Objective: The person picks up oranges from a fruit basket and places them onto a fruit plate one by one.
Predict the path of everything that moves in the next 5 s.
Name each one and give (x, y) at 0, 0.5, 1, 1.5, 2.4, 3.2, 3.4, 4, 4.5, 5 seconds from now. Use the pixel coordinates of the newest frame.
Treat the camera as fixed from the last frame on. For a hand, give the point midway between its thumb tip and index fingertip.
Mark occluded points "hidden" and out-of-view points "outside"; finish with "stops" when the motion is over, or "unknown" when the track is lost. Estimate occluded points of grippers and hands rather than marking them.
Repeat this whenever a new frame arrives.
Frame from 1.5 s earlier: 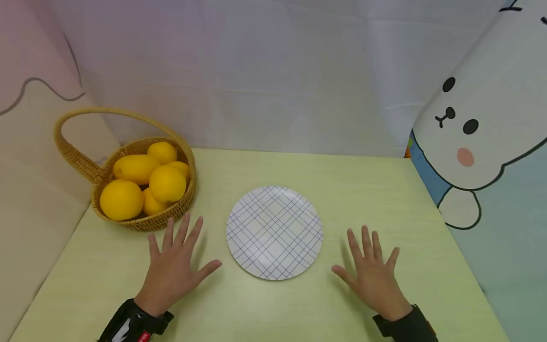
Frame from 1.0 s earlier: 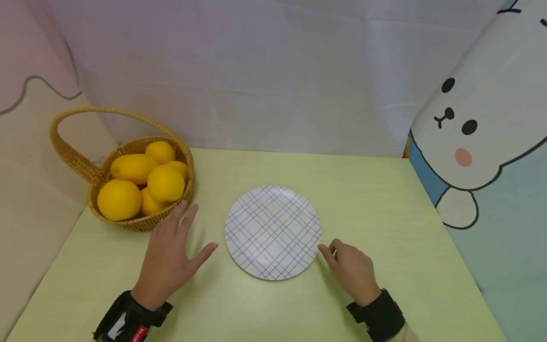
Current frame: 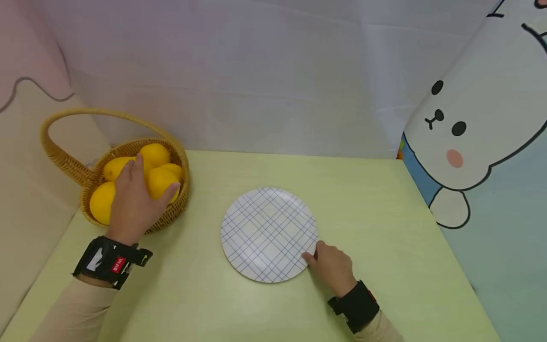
yellow-orange citrus fruit: (162, 184) (163, 185) (163, 185) (162, 186) (222, 195) (276, 200) (283, 202) (296, 202) stops
left hand: (157, 170) (165, 175) (165, 177) (163, 180) (228, 194) (279, 201) (287, 203) (300, 203) stops

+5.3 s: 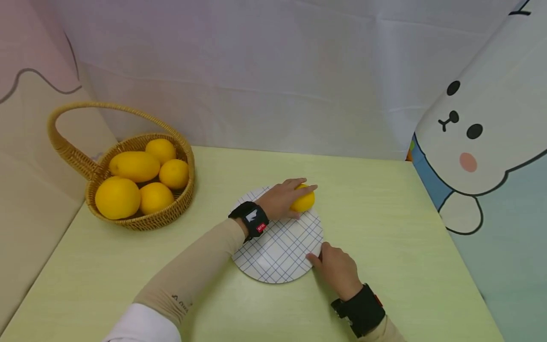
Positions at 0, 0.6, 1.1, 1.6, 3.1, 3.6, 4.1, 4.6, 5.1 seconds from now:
yellow-orange citrus fruit: (117, 198) (117, 198) (117, 198) (117, 198) (119, 186) (121, 186) (126, 182) (163, 182) (216, 188)
left hand: (308, 202) (309, 192) (261, 183) (180, 172) (124, 177) (124, 179) (131, 175) (173, 178) (225, 189)

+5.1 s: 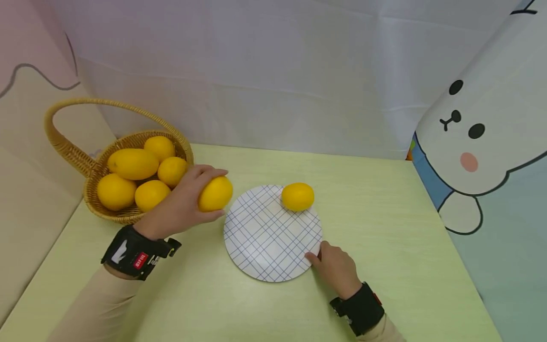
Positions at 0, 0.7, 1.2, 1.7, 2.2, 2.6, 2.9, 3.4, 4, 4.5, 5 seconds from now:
yellow-orange citrus fruit: (215, 194) (266, 209) (291, 216) (307, 222) (310, 227) stops
left hand: (224, 194) (273, 210) (299, 218) (314, 222) (318, 228) (321, 227) (322, 228) (322, 228) (323, 226) (297, 215) (248, 201)

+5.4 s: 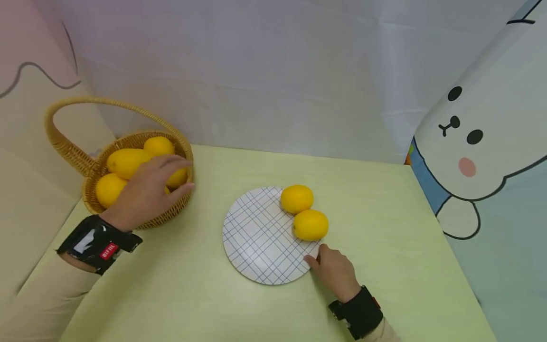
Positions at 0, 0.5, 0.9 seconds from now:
left hand: (192, 176) (144, 139) (144, 136)

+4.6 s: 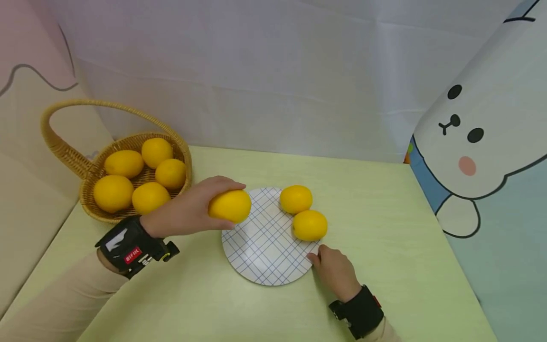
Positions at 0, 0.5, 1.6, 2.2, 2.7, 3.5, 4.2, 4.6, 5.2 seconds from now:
yellow-orange citrus fruit: (229, 206) (261, 233) (291, 260) (296, 259) (298, 257) (294, 257) stops
left hand: (240, 207) (271, 236) (298, 264) (301, 262) (302, 263) (304, 263) (301, 249) (278, 221) (196, 172)

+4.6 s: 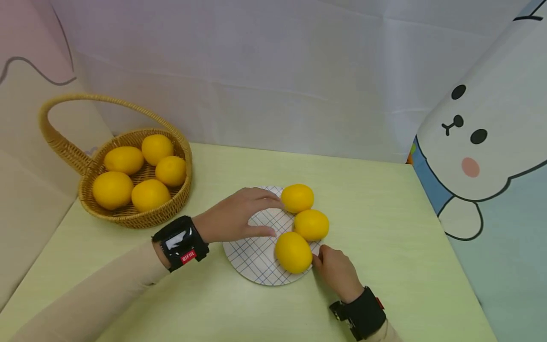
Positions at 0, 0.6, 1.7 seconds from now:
left hand: (279, 221) (196, 171) (178, 161)

